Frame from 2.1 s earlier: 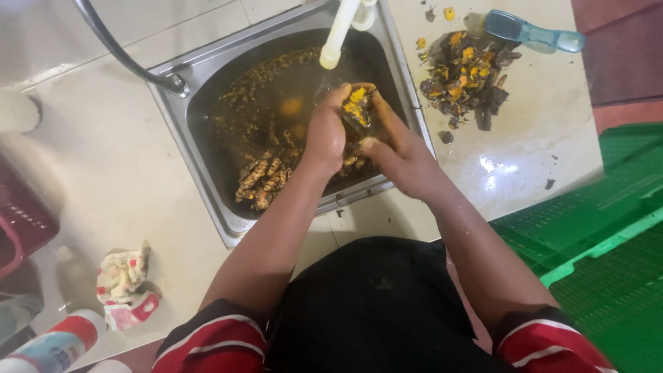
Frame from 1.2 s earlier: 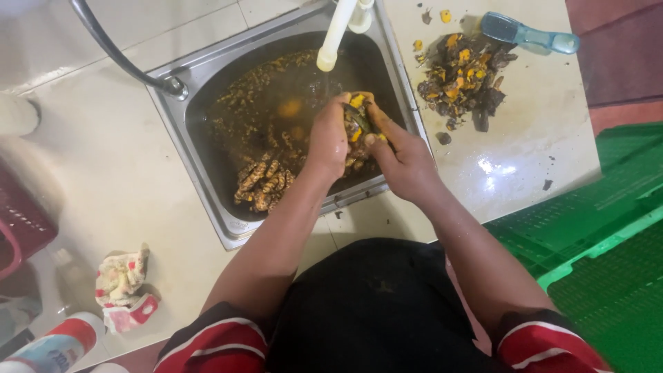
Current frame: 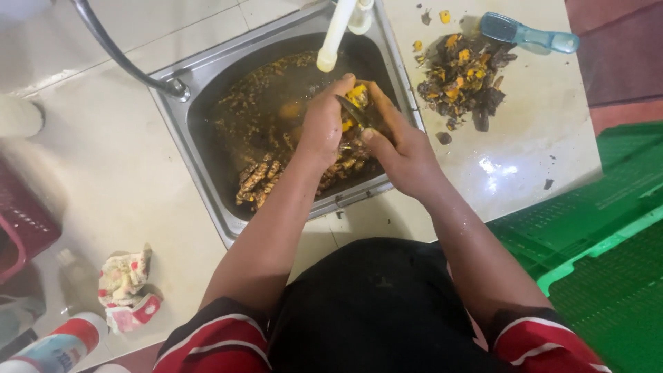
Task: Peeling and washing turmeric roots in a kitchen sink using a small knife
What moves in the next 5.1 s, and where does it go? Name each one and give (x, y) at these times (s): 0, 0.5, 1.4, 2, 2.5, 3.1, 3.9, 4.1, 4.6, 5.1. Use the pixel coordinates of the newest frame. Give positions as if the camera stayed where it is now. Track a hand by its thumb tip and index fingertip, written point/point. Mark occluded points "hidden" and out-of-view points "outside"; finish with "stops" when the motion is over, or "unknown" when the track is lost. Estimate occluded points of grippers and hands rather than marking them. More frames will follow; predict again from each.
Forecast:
partly peeled turmeric root: (355, 105) (356, 109) (357, 117) (333, 96) (350, 93) (348, 97) (349, 115) (346, 113) (344, 112) (336, 100)
small dark-handled knife: (365, 123) (367, 121) (376, 121) (455, 134) (352, 123) (349, 125) (356, 140) (356, 135) (360, 132) (457, 138)
left hand: (359, 74)/(364, 76) (347, 86)/(360, 92) (352, 88)/(371, 93) (336, 70)/(341, 72) (336, 69)/(366, 73) (338, 74)/(361, 77) (346, 90)/(356, 109) (338, 91)/(354, 100) (333, 96)/(357, 91) (325, 78)/(347, 75)
right hand: (367, 133)/(371, 84) (373, 132)/(369, 97) (376, 129)/(372, 93) (455, 103)/(460, 59) (356, 132)/(372, 83) (354, 135)/(365, 89) (360, 148)/(353, 122) (359, 145)/(355, 118) (364, 133)/(355, 112) (457, 107)/(498, 62)

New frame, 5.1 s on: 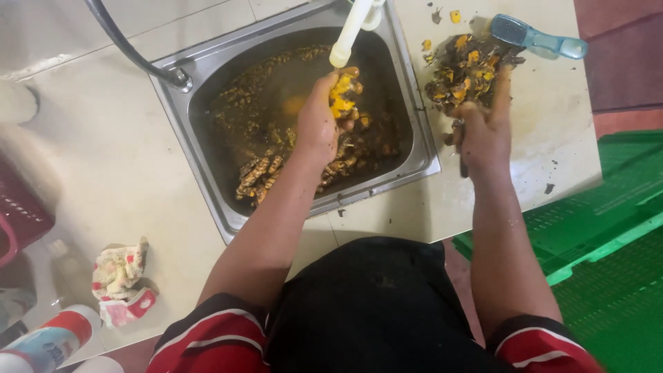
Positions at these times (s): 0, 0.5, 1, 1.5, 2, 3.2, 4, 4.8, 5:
partly peeled turmeric root: (343, 97) (359, 96) (356, 99) (356, 113) (359, 109) (345, 91) (349, 99) (335, 94) (337, 97)
small dark-handled knife: (462, 140) (368, 126) (363, 126) (370, 139) (385, 157) (447, 147) (360, 117) (414, 85) (368, 85)
left hand: (332, 74)/(355, 72) (349, 80)/(371, 75) (344, 81)/(366, 77) (347, 92)/(369, 95) (349, 89)/(371, 85) (337, 66)/(353, 64) (333, 78)/(353, 73) (334, 59)/(338, 68) (329, 60)/(344, 79)
right hand: (464, 109)/(507, 66) (371, 136)/(379, 91) (365, 139)/(368, 101) (374, 150)/(369, 123) (383, 137)/(376, 104) (449, 119)/(468, 69) (363, 130)/(359, 98) (409, 103)/(401, 89) (351, 107)/(364, 90)

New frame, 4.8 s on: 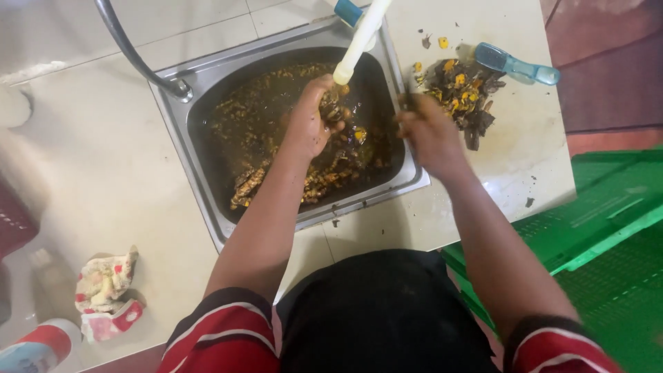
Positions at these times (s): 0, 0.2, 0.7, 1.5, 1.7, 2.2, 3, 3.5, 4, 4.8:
partly peeled turmeric root: (333, 107) (334, 110) (339, 107) (345, 108) (346, 111) (351, 115) (348, 110) (349, 108) (356, 107) (350, 109)
small dark-handled knife: (408, 100) (364, 99) (349, 123) (362, 123) (364, 120) (370, 112) (364, 116) (379, 130) (376, 121) (370, 105)
left hand: (333, 74)/(336, 83) (328, 75)/(340, 94) (331, 87)/(345, 95) (335, 88)/(351, 92) (341, 90)/(356, 94) (346, 88)/(361, 92) (342, 87)/(358, 87) (331, 90)/(355, 87) (350, 78)/(367, 88) (345, 85)/(363, 86)
right hand: (404, 117)/(396, 104) (349, 119)/(360, 103) (338, 132)/(360, 123) (342, 128)/(364, 115) (342, 134)/(363, 123) (343, 136)/(373, 115) (345, 133)/(368, 118) (371, 135)/(376, 137) (383, 128)/(408, 111) (342, 134)/(374, 113)

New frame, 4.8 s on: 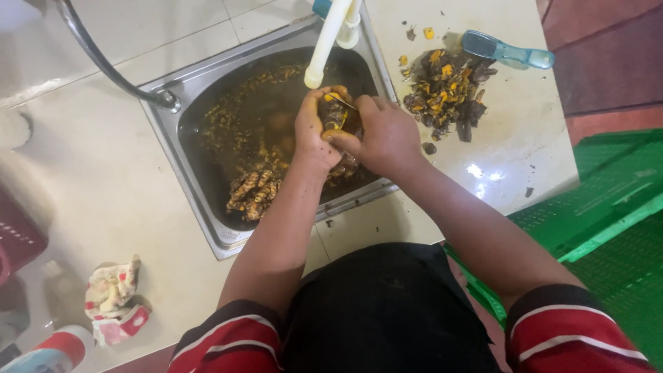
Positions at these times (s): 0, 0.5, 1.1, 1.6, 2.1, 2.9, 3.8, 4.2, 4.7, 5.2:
partly peeled turmeric root: (334, 112) (334, 111) (330, 113) (330, 111) (333, 118) (323, 103) (334, 117) (337, 122) (339, 122) (343, 124)
small dark-handled knife: (352, 107) (350, 109) (346, 120) (345, 117) (354, 110) hidden (348, 122) (352, 121) (355, 118) (358, 120)
left hand: (326, 88)/(344, 88) (328, 89)/(346, 88) (326, 94)/(342, 95) (325, 93)/(342, 92) (326, 94)/(345, 93) (312, 78)/(318, 86) (328, 96)/(340, 100) (330, 98)/(346, 100) (331, 96)/(349, 100) (336, 96)/(355, 104)
right hand: (325, 138)/(358, 115) (327, 138)/(356, 118) (330, 142)/(354, 124) (327, 139)/(354, 120) (324, 146)/(359, 117) (412, 94)/(428, 103) (330, 143)/(359, 127) (332, 146)/(362, 133) (338, 145)/(365, 125) (340, 147)/(368, 126)

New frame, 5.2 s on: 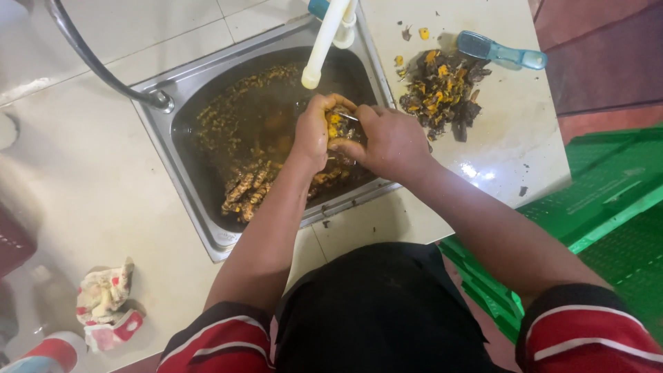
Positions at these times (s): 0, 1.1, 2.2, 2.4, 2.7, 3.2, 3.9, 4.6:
partly peeled turmeric root: (339, 123) (335, 117) (330, 109) (328, 108) (325, 109) (326, 115) (330, 100) (331, 120)
small dark-handled knife: (354, 119) (346, 135) (353, 103) (343, 111) (336, 128) (331, 136) (336, 135) (341, 134)
left hand: (331, 95)/(350, 103) (325, 101)/(340, 100) (322, 75)/(339, 88) (318, 80)/(336, 89) (316, 88)/(331, 95) (321, 86)/(335, 101) (309, 80)/(338, 77) (313, 93)/(331, 101)
right hand: (336, 147)/(364, 125) (337, 141)/(353, 139) (322, 140)/(359, 115) (324, 138)/(352, 117) (324, 140)/(346, 128) (328, 143)/(339, 134) (405, 104)/(408, 76) (344, 143)/(340, 110)

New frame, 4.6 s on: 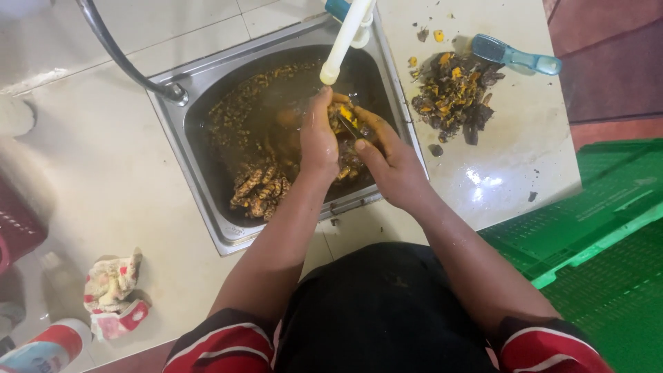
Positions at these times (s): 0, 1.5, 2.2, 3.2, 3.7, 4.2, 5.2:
partly peeled turmeric root: (345, 118) (330, 102) (343, 106) (343, 126) (352, 123) (338, 114) (346, 114)
small dark-handled knife: (355, 132) (379, 139) (344, 131) (354, 139) (365, 126) (461, 104) (352, 136)
left hand: (329, 90)/(346, 99) (334, 95)/(335, 96) (336, 86)/(351, 90) (337, 102)/(355, 117) (348, 105)/(359, 115) (332, 90)/(346, 101) (331, 95)/(357, 103)
right hand: (359, 141)/(355, 108) (376, 145)/(378, 116) (347, 145)/(354, 105) (362, 151)/(357, 126) (371, 137)/(366, 115) (465, 108)/(464, 81) (362, 148)/(355, 124)

